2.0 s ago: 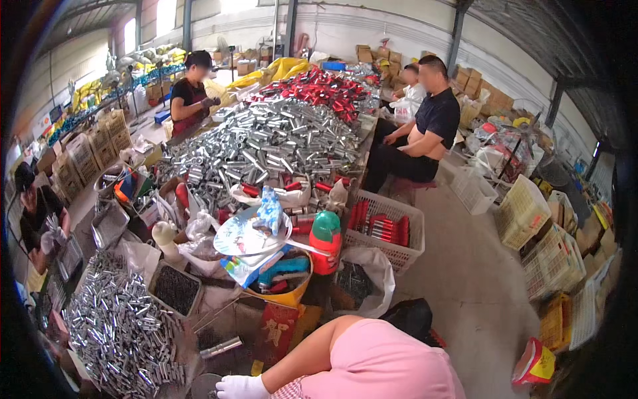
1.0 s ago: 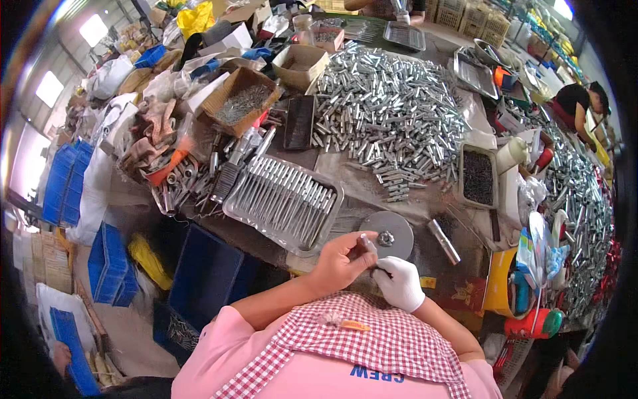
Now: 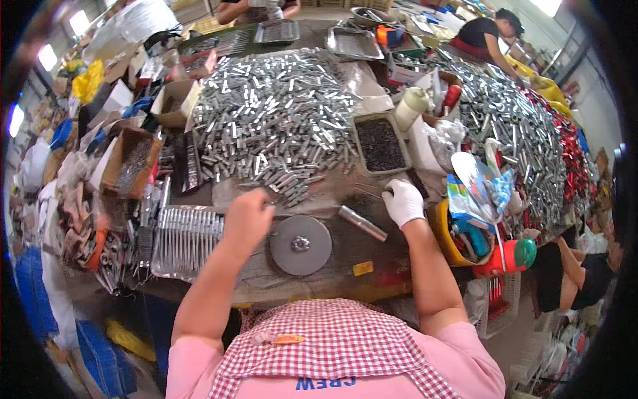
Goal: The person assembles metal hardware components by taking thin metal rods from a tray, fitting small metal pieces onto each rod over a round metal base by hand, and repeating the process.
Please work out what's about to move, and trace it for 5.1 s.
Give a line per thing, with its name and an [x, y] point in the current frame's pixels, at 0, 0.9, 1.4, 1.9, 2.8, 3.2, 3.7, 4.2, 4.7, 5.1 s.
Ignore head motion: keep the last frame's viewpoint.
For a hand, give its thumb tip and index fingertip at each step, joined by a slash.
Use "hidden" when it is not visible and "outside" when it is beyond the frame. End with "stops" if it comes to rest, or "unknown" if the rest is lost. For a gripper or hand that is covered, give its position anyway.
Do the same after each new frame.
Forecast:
small silver metal sleeve: hidden [296, 209] [312, 253] [318, 261] [289, 266] [308, 261] [305, 262] hidden hidden hidden
thin metal rod: [375, 195] [350, 209] [337, 247] [333, 259] [316, 255] [331, 253] hidden hidden hidden hidden
left hand: [270, 208]/[263, 202] [298, 218]/[292, 210] [313, 258]/[312, 250] [312, 268]/[312, 257] [293, 270]/[290, 264] [305, 266]/[302, 262] [306, 270]/[304, 262] [297, 269]/[293, 264] [299, 265]/[298, 256] [296, 265]/[297, 257]
right hand: [384, 192]/[388, 190] [367, 222]/[356, 209] [348, 249]/[346, 244] [342, 261]/[339, 256] [369, 194]/[370, 197] [349, 228]/[342, 221] [316, 270]/[320, 267] [306, 266]/[310, 264] [307, 270]/[310, 267] [304, 271]/[307, 266]

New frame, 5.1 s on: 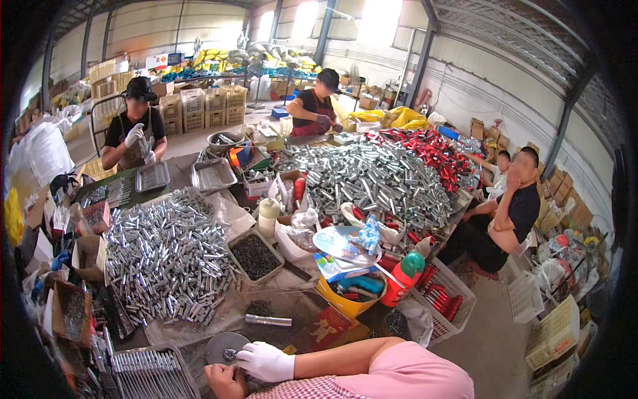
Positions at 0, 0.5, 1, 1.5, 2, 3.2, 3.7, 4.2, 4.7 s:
thick steel cylinder tool: [268, 320] [268, 320] [259, 319] [257, 320] [247, 361] [252, 357] [255, 332] [271, 321] [271, 321]
small silver metal sleeve: hidden hidden [235, 369] hidden hidden hidden hidden [228, 368] [166, 360]
left hand: [238, 370]/[236, 365] [238, 369]/[236, 363] [237, 369]/[236, 364] [238, 367]/[235, 363] [232, 371]/[227, 366] [238, 370]/[236, 364] [238, 366]/[236, 363] [238, 371]/[224, 360] [169, 363]/[162, 361]
right hand: [247, 372]/[247, 367] [249, 374]/[245, 368] [273, 334]/[267, 321] [273, 331]/[260, 314] [257, 374]/[242, 349] [271, 375]/[261, 359] [258, 354]/[254, 343] [252, 378]/[242, 374] [267, 365]/[257, 360]

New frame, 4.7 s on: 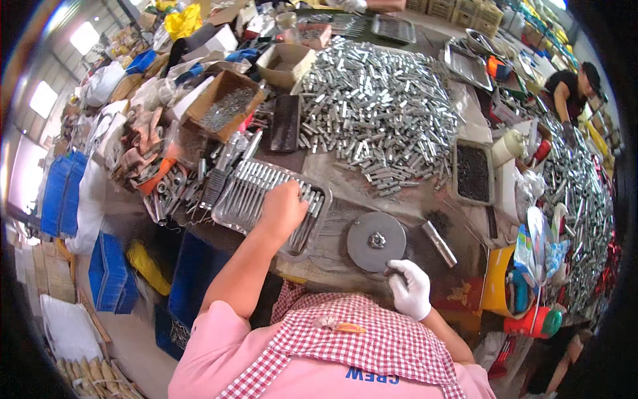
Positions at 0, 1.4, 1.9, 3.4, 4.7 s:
small silver metal sleeve: hidden hidden [384, 238] [235, 233] hidden
left hand: [303, 200]/[297, 194] [372, 170]/[371, 167] [379, 235]/[384, 231] [239, 226]/[235, 226] [334, 271]/[334, 266]
right hand: [392, 276]/[390, 264] [447, 202]/[446, 198] [432, 247]/[428, 228] [387, 249]/[370, 230] [472, 237]/[471, 240]

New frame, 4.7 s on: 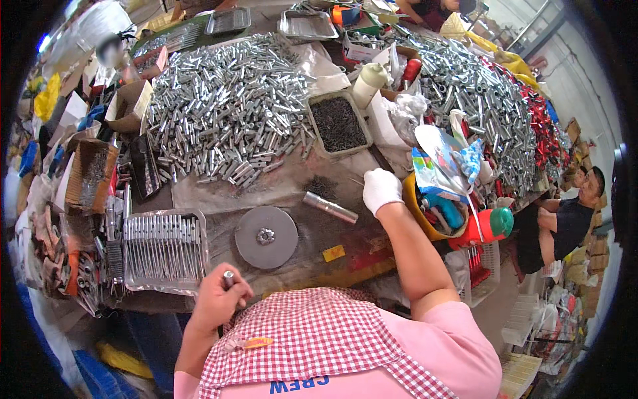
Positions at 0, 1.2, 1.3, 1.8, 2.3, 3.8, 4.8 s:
small silver metal sleeve: [228, 278] [273, 249] [271, 248] [271, 257] [274, 261] hidden [278, 256]
thin metal rod: [357, 182] [294, 244] [291, 245] [291, 250] [295, 252] hidden hidden
left hand: [245, 284]/[242, 281] [267, 251]/[266, 246] [265, 251]/[263, 244] [268, 262]/[264, 252] [273, 266]/[271, 258] [261, 255]/[252, 249] [278, 262]/[274, 257]
right hand: [371, 184]/[372, 187] [304, 253]/[300, 244] [303, 248]/[298, 244] [305, 249]/[300, 245] [310, 246]/[308, 232] [262, 255]/[269, 252] [289, 259]/[287, 256]

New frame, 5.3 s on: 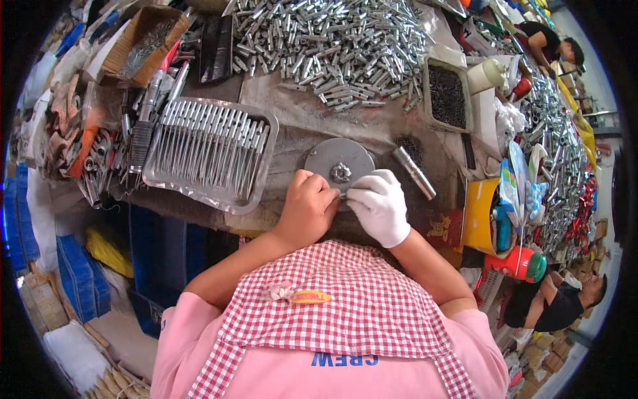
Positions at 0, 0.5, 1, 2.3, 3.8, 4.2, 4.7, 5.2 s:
thick steel cylinder tool: [414, 172] [414, 172] [414, 172] [406, 179] [396, 180] stops
thin metal rod: [346, 198] [346, 198] [346, 198] [366, 194] hidden hidden hidden hidden
left hand: [335, 202]/[337, 193] [331, 202]/[334, 193] [329, 202]/[331, 194] [335, 198]/[335, 190] [310, 176]/[303, 172] [331, 207]/[326, 203] stops
right hand: [352, 203]/[351, 196] [343, 202]/[349, 202] [356, 208]/[360, 184] [404, 199]/[417, 173] [433, 147]/[434, 149] [470, 153]/[467, 157] [458, 155]/[454, 157] [456, 186]/[458, 187]

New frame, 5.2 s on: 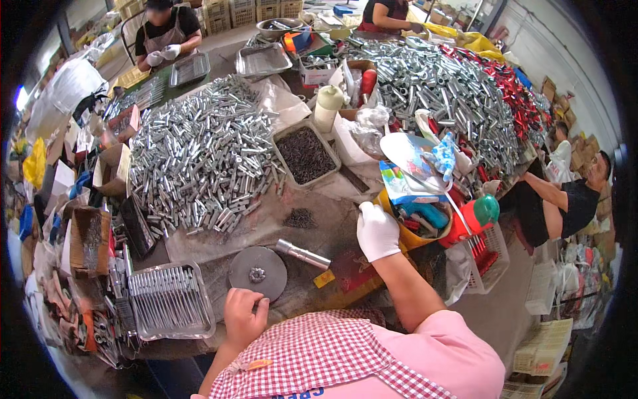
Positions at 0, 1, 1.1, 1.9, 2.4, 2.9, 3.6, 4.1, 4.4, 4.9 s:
small silver metal sleeve: hidden hidden hidden [214, 219] [253, 285] [247, 284] [265, 293] [272, 291] [270, 292] [259, 295]
thin metal rod: hidden [317, 190] [305, 199] [281, 249] [267, 281] [273, 278] [279, 286] [286, 286] [281, 287] [284, 278]
left hand: [266, 301]/[260, 299] [230, 240]/[223, 234] [222, 212]/[215, 205] [206, 227]/[206, 219] [263, 291]/[264, 284] [249, 287]/[246, 280] [265, 301]/[258, 291] [271, 299]/[267, 289] [270, 299]/[265, 291] [262, 299]/[257, 295]
right hand: [363, 214]/[365, 213] [338, 193]/[339, 190] [324, 204]/[328, 205] [282, 292]/[279, 290] [270, 286]/[264, 280] [285, 281]/[279, 276] [291, 285]/[287, 282] [296, 285]/[291, 283] [291, 287]/[289, 284] [315, 203]/[318, 201]

